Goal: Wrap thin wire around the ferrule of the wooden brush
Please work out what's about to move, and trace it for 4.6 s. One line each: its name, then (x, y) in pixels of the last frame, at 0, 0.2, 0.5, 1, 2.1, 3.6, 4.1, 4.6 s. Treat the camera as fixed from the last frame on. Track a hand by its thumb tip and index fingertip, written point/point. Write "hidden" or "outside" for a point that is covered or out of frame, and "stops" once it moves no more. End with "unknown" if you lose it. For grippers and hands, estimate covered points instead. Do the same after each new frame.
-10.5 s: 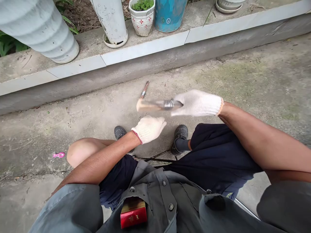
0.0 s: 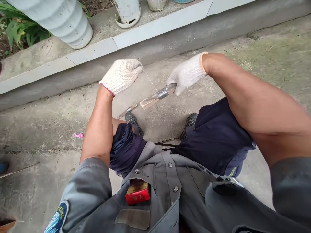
large wooden brush handle with wire coil: (166, 91) (161, 68) (172, 32) (165, 91) (166, 91) hidden hidden (163, 50)
thin metal wire: (150, 79) (152, 71) (155, 59) hidden (153, 83) (151, 58) (150, 60) (148, 62)
left hand: (144, 69)/(145, 75) (145, 74)/(144, 81) (148, 77)/(148, 83) (148, 72)/(148, 77) (147, 75)/(146, 81) (147, 77)/(146, 84) (147, 77)/(145, 84) (148, 75)/(146, 82)
right hand: (173, 89)/(176, 84) (167, 82)/(170, 77) (171, 49)/(177, 45) (175, 95)/(177, 89) (177, 94)/(179, 91) unknown

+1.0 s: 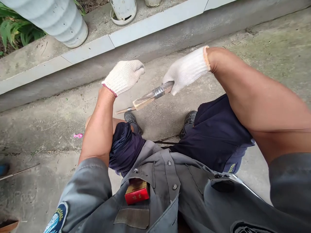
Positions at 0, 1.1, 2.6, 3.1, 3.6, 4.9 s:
large wooden brush handle with wire coil: (163, 89) (164, 89) hidden hidden (160, 47) (161, 53)
thin metal wire: hidden (150, 81) (148, 55) (146, 57) (145, 59) hidden
left hand: (145, 70)/(145, 76) (143, 73)/(144, 80) (144, 75)/(143, 83) (144, 75)/(142, 83) (145, 73)/(143, 80) (142, 77)/(141, 83)

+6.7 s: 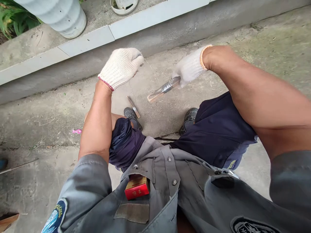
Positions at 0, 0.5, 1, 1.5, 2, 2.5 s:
large wooden brush handle with wire coil: (164, 39) (165, 37) (165, 86) (172, 26) (167, 55) (164, 76)
thin metal wire: (151, 70) (151, 76) (151, 81) (154, 46) hidden hidden
left hand: (143, 60)/(143, 72) (143, 69)/(143, 76) (150, 72)/(147, 82) (152, 69)/(151, 81) (148, 67)/(147, 78) (136, 70)/(134, 78)

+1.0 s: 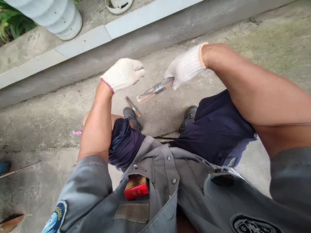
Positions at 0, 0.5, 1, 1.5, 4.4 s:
large wooden brush handle with wire coil: (163, 85) (167, 24) (164, 54) (161, 75) (158, 68)
thin metal wire: (148, 80) (149, 45) hidden hidden hidden
left hand: (147, 72)/(145, 81) (148, 68)/(148, 80) (144, 67)/(144, 78) (133, 70)/(131, 78) (143, 70)/(142, 76)
right hand: (175, 88)/(176, 81) (171, 51)/(180, 48) unknown

